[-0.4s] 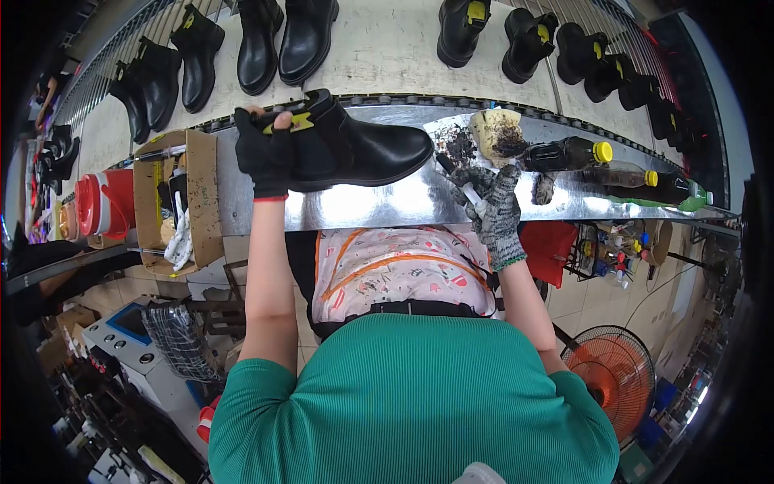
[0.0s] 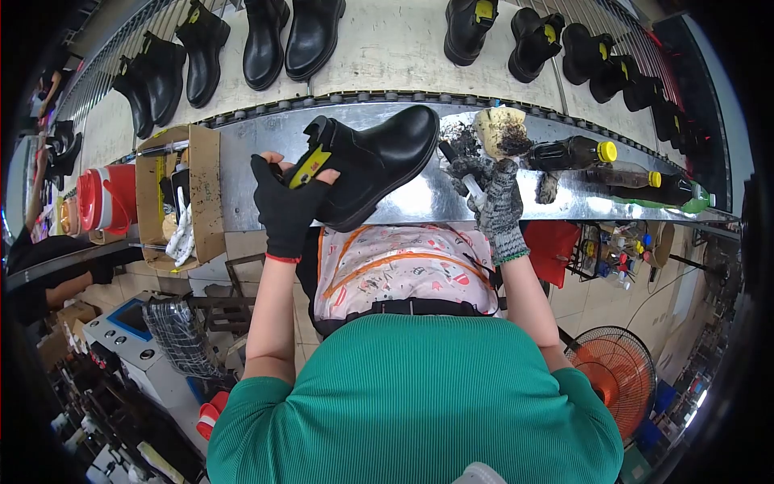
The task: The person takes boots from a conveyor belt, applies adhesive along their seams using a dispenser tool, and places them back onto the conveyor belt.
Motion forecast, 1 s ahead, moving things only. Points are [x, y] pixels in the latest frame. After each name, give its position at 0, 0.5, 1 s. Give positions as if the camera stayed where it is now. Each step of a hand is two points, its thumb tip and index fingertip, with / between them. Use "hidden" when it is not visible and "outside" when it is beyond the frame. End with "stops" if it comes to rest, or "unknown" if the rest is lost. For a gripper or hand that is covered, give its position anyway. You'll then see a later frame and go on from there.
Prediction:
black ankle boot: [360, 163] [395, 180] [401, 179]
white-handled adhesive applicator tool: [469, 184] [465, 212] [475, 233]
left hand: [330, 173]/[284, 161] [377, 225]/[373, 204] [387, 223]/[385, 201]
right hand: [490, 160]/[458, 169] [480, 198]/[451, 205] [476, 242]/[471, 233]

